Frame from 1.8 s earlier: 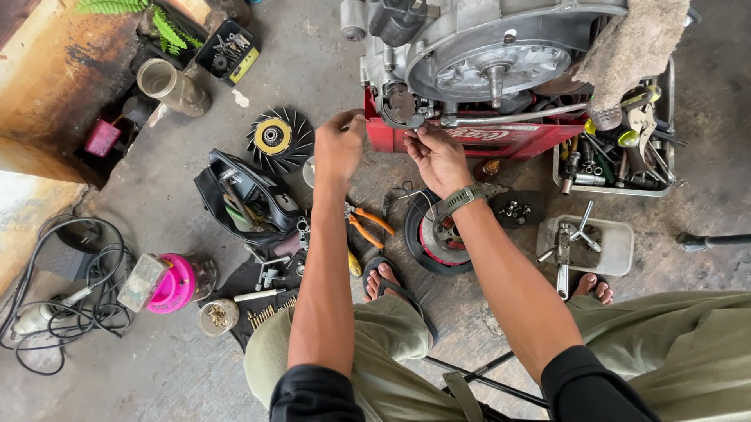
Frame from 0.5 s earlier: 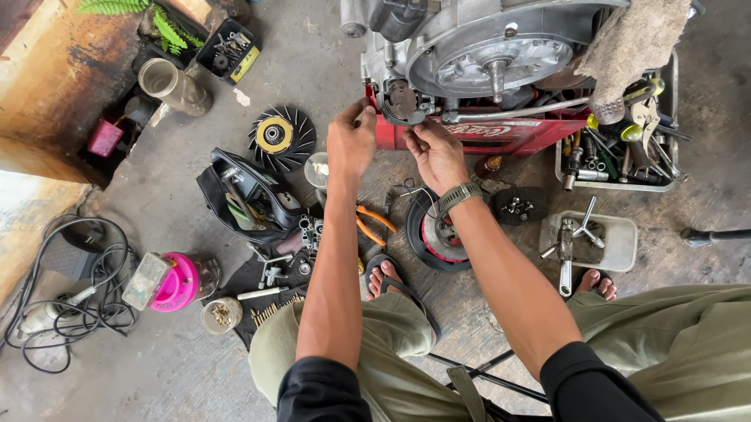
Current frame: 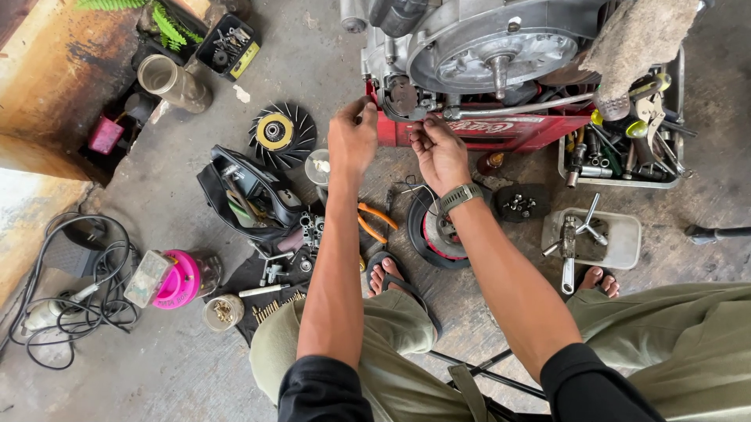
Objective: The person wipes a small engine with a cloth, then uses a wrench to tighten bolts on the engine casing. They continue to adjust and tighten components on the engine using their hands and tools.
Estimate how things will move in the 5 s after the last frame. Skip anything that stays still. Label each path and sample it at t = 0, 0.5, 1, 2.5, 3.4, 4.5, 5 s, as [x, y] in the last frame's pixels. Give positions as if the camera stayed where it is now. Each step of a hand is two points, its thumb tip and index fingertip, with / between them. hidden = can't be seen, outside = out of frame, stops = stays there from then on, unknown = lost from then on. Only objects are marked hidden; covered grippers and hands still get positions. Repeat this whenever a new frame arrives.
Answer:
left hand: [376, 106]/[375, 99] [375, 107]/[376, 103] [400, 124]/[379, 97] [391, 73]/[370, 106] [391, 75]/[373, 114] stops
right hand: [424, 123]/[425, 117] [435, 121]/[430, 116] [425, 119]/[421, 119] [443, 101]/[416, 118] [425, 124]/[424, 124] [434, 117]/[428, 119] [434, 113]/[428, 117]

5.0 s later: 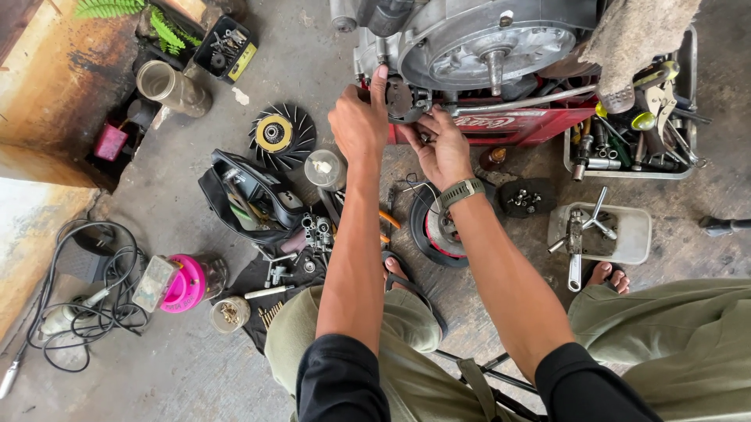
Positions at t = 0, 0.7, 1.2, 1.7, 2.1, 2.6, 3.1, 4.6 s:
right hand: [432, 108]/[426, 112] [432, 103]/[429, 113] [433, 102]/[428, 115] [422, 116]/[422, 115] [420, 119]/[423, 115] stops

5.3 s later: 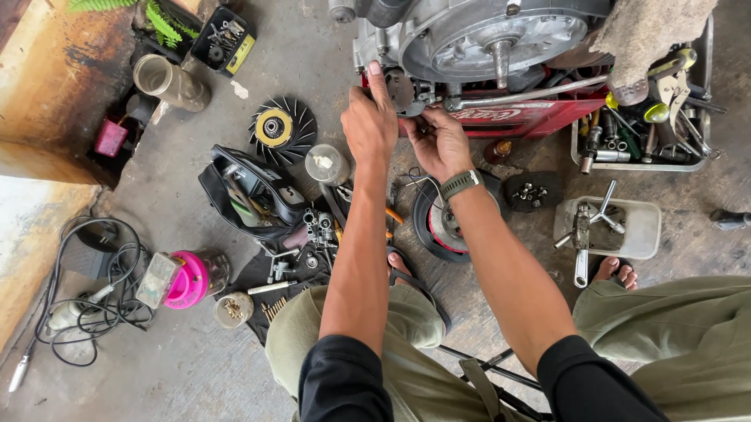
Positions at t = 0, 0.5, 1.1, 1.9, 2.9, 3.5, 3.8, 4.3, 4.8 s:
round metal gear selector box: [402, 93] [406, 92] [407, 96] [403, 94] [403, 106] stops
left hand: [376, 68]/[376, 101] [379, 66]/[377, 96] [383, 67]/[380, 95] [383, 63]/[368, 92] [383, 66]/[371, 94] [359, 74]/[368, 121] [399, 119]/[386, 141] [408, 127]/[390, 142] [375, 77]/[369, 103]
right hand: [422, 110]/[428, 113] [441, 88]/[423, 103] [437, 101]/[434, 91] [439, 96]/[431, 96] [433, 102]/[415, 113] [435, 107]/[414, 116] [440, 110]/[420, 119] [442, 110]/[423, 119] [439, 103]/[417, 115]

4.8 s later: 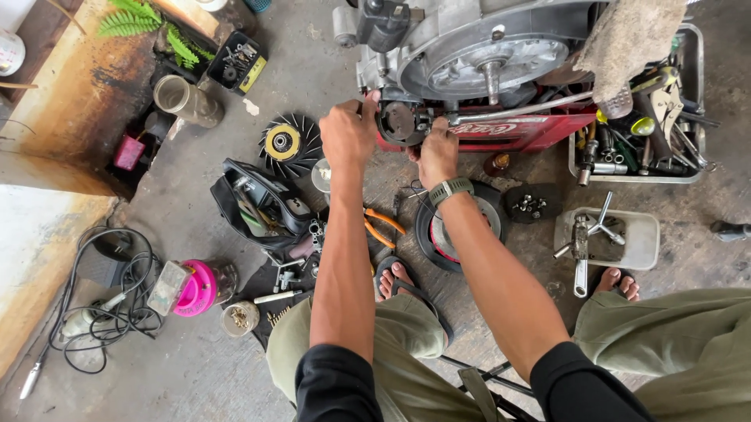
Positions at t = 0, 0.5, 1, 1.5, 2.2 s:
round metal gear selector box: [400, 122] [401, 125] [402, 132] [403, 153] [405, 169]
left hand: [377, 96]/[371, 120] [376, 97]/[367, 121] [376, 103]/[369, 125] [378, 115]/[373, 150] [397, 146]/[388, 157]
right hand: [437, 120]/[417, 131] [438, 123]/[417, 135] [437, 131]/[418, 144] [434, 141]/[418, 152] [437, 150]/[424, 159]

